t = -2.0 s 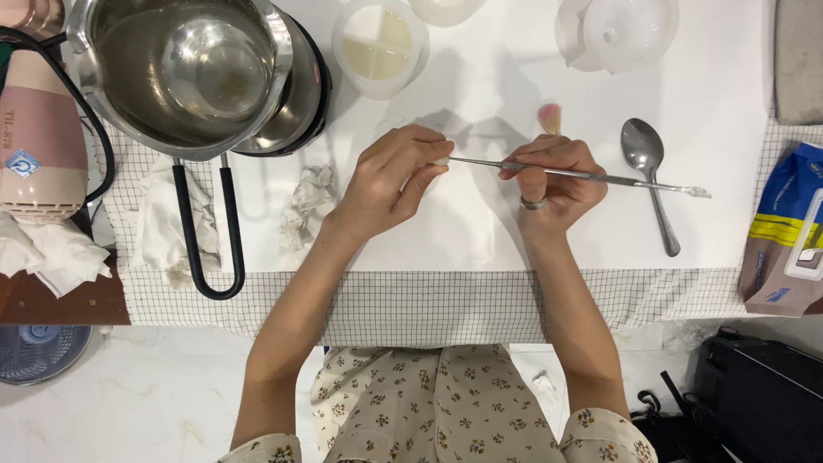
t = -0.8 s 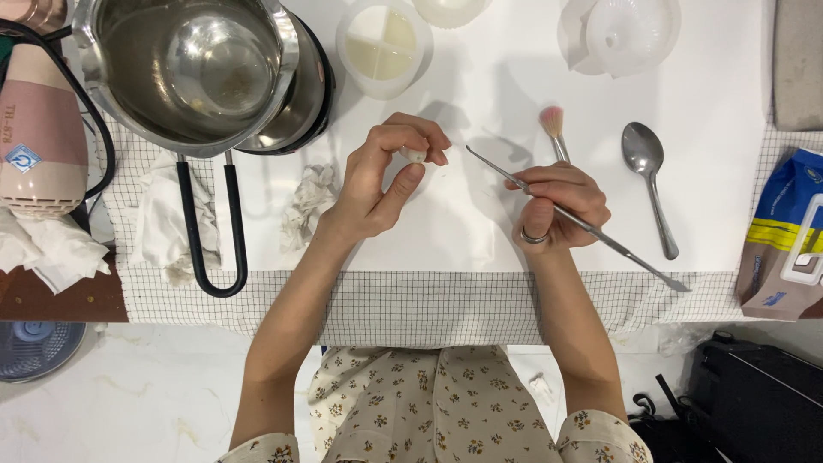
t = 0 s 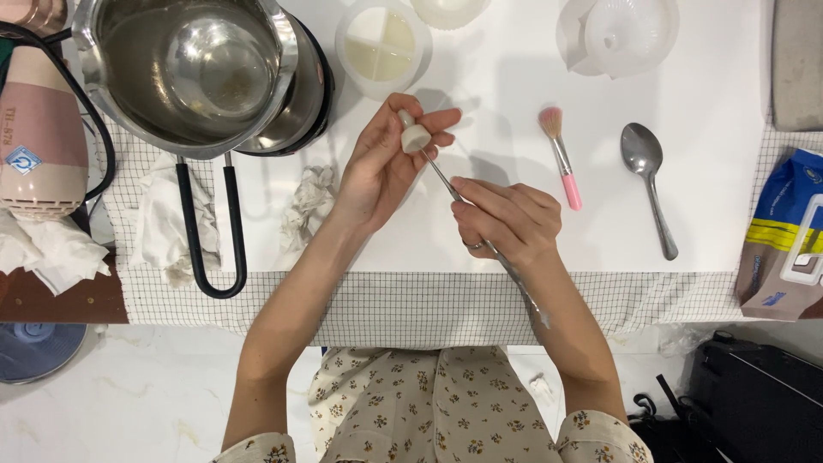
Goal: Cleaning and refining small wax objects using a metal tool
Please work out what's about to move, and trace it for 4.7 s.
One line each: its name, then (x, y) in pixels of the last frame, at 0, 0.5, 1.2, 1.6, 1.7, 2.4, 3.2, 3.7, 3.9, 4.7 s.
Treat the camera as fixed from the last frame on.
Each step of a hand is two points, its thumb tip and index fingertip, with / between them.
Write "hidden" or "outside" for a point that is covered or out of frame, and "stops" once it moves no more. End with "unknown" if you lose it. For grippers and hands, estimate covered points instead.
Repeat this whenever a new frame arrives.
thin metal sculpting tool: (484, 237) (476, 232) (480, 234) (485, 237) (485, 237) (480, 223) (533, 179) (536, 171) (532, 167) (548, 155)
small white wax pawn: (413, 134) (417, 148) (422, 159) (428, 167) (429, 167) (447, 177) (481, 153) (486, 164) (474, 159) (502, 157)
left hand: (394, 117)/(415, 115) (402, 139)/(421, 137) (408, 150)/(431, 153) (425, 157)/(450, 162) (426, 157)/(454, 160) (406, 145)/(444, 128) (386, 116)/(398, 145) (416, 132)/(441, 126) (441, 162)/(448, 145) (387, 149)/(387, 177)
right hand: (467, 208)/(457, 206) (462, 211)/(450, 201) (455, 210)/(457, 208) (455, 209)/(457, 209) (454, 210)/(458, 209) (463, 204)/(459, 206) (511, 181)/(510, 168) (519, 180)/(530, 171) (507, 177)/(518, 169) (543, 154)/(542, 154)

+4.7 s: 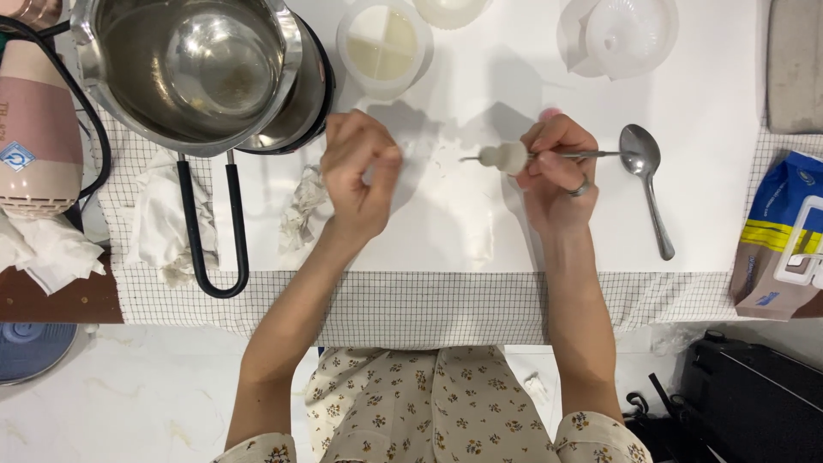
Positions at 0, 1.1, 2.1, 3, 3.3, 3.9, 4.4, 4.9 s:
thin metal sculpting tool: (550, 156) (558, 154) (535, 143) (540, 131) (605, 111) (569, 178) (580, 175) (548, 223)
small white wax pawn: (504, 157) (488, 135) (444, 162) (437, 153) (419, 138) (427, 144) (416, 136) (430, 136)
left hand: (392, 148)/(391, 175) (413, 122)/(406, 158) (473, 175)/(472, 139) (464, 162)/(466, 138) (449, 150)/(442, 116) (447, 143)/(443, 114) (435, 138)/(443, 118) (422, 135)/(441, 112)
right hand: (546, 155)/(544, 154) (542, 145)/(523, 146) (512, 138)/(500, 146) (528, 127)/(520, 137) (610, 107)/(588, 113) (526, 174)/(528, 168) (563, 165)/(558, 154) (516, 227)/(521, 204)

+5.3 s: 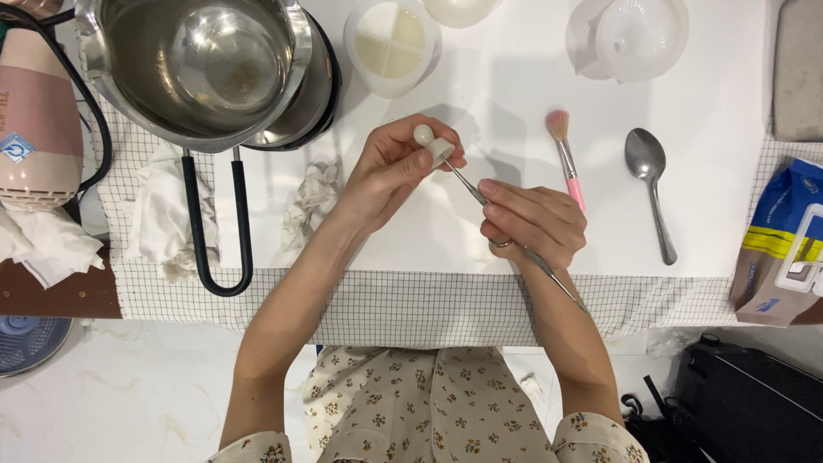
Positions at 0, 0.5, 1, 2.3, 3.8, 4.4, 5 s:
thin metal sculpting tool: (512, 229) (492, 220) (539, 211) (521, 153) (587, 138) (608, 118) (578, 140)
small white wax pawn: (433, 145) (457, 172) (475, 172) (446, 174) (420, 176) (432, 147) (428, 140)
left hand: (435, 151)/(457, 137) (463, 193)/(476, 168) (440, 141)/(445, 145) (480, 183)/(482, 148) (406, 166)/(436, 131) (455, 163)/(435, 115) (450, 149)/(437, 117)
right hand: (480, 225)/(485, 216) (473, 207)/(475, 209) (504, 213)/(509, 189) (488, 153)/(482, 155) (609, 137)/(598, 134) (614, 128)/(563, 139) (587, 131)/(540, 134)

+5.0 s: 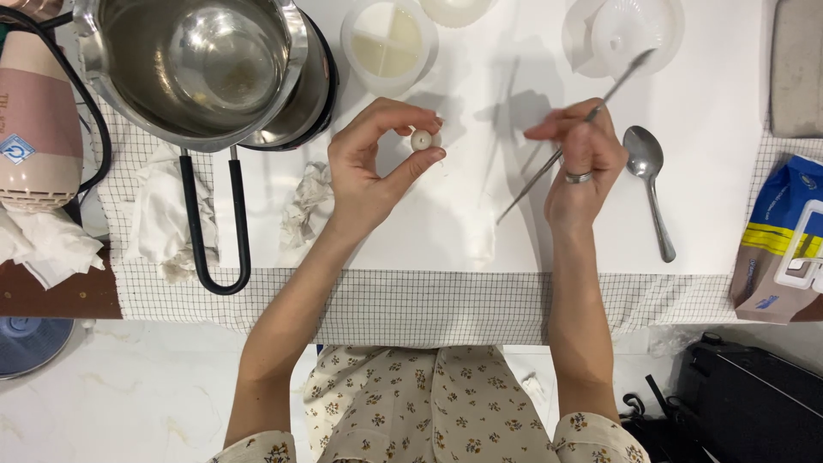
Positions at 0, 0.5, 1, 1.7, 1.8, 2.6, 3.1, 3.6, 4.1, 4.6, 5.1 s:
thin metal sculpting tool: (575, 138) (531, 159) (516, 176) (504, 194) (505, 194) (505, 199) (505, 203) (512, 187) (514, 166) (492, 165) (490, 160)
small white wax pawn: (424, 139) (395, 113) (406, 122) (411, 135) (413, 135) (418, 144) (422, 151) (435, 159) (479, 176) (460, 181) (454, 173)
left hand: (447, 147)/(433, 116) (372, 96)/(396, 91) (395, 119)/(414, 103) (411, 138)/(430, 122) (414, 139)/(433, 120) (424, 148)/(442, 128) (429, 157)/(445, 135) (443, 166)/(459, 140) (447, 184)/(449, 162) (450, 198)/(448, 170) (442, 188)/(437, 166)
right hand: (583, 129)/(536, 133) (536, 159)/(523, 152) (515, 175)/(499, 167) (496, 200)/(483, 190) (495, 199)/(482, 189) (493, 202)/(485, 194) (492, 208)/(482, 197) (498, 191)/(481, 181) (547, 145)/(528, 155) (510, 150)/(485, 159) (520, 144)/(481, 155)

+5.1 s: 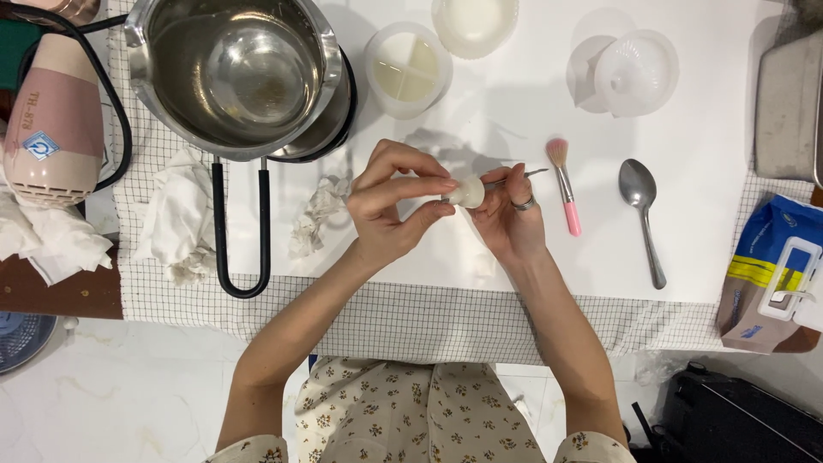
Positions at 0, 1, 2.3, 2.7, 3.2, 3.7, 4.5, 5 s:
thin metal sculpting tool: (496, 183) (467, 191) (487, 210) (487, 206) (499, 200) (644, 163) (535, 266) (520, 263)
small white wax pawn: (464, 193) (425, 157) (445, 198) (437, 190) (438, 181) (461, 195) (434, 174) (440, 169)
left hand: (459, 207)/(455, 187) (422, 157)/(456, 152) (463, 215)/(475, 202) (452, 208)/(462, 192) (445, 191)/(453, 179) (474, 196)/(481, 187) (454, 163)/(446, 170) (475, 203)/(455, 167)
right hand: (525, 170)/(487, 177) (480, 193)/(471, 178) (478, 216)/(471, 213) (468, 207)/(470, 201) (472, 202)/(483, 193) (640, 161)/(594, 175) (506, 277)/(499, 240) (489, 268)/(485, 234)

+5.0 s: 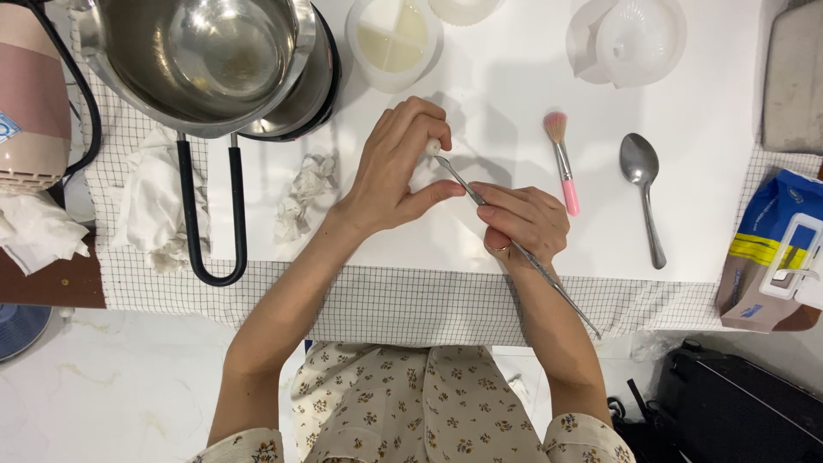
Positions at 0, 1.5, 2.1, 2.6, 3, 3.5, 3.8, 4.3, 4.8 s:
thin metal sculpting tool: (517, 246) (536, 249) (578, 211) (549, 228) (521, 246) (520, 250) (519, 250) (520, 253) (513, 255)
small white wax pawn: (432, 147) (432, 179) (439, 151) (425, 151) (430, 144) (431, 155) (432, 156) (432, 159) (431, 164)
left hand: (469, 183)/(448, 145) (471, 197)/(437, 186) (444, 154)/(445, 143) (439, 163)/(446, 147) (424, 143)/(462, 130) (462, 193)/(455, 154) (464, 185)/(452, 156) (466, 186)/(447, 160) (461, 186)/(443, 163)
right hand: (485, 251)/(481, 215) (497, 244)/(486, 215) (560, 206)/(536, 186) (536, 237)/(525, 212) (497, 249)/(493, 221) (495, 254)/(488, 222) (495, 254)/(489, 222) (494, 257)/(489, 224) (485, 252)/(481, 224)

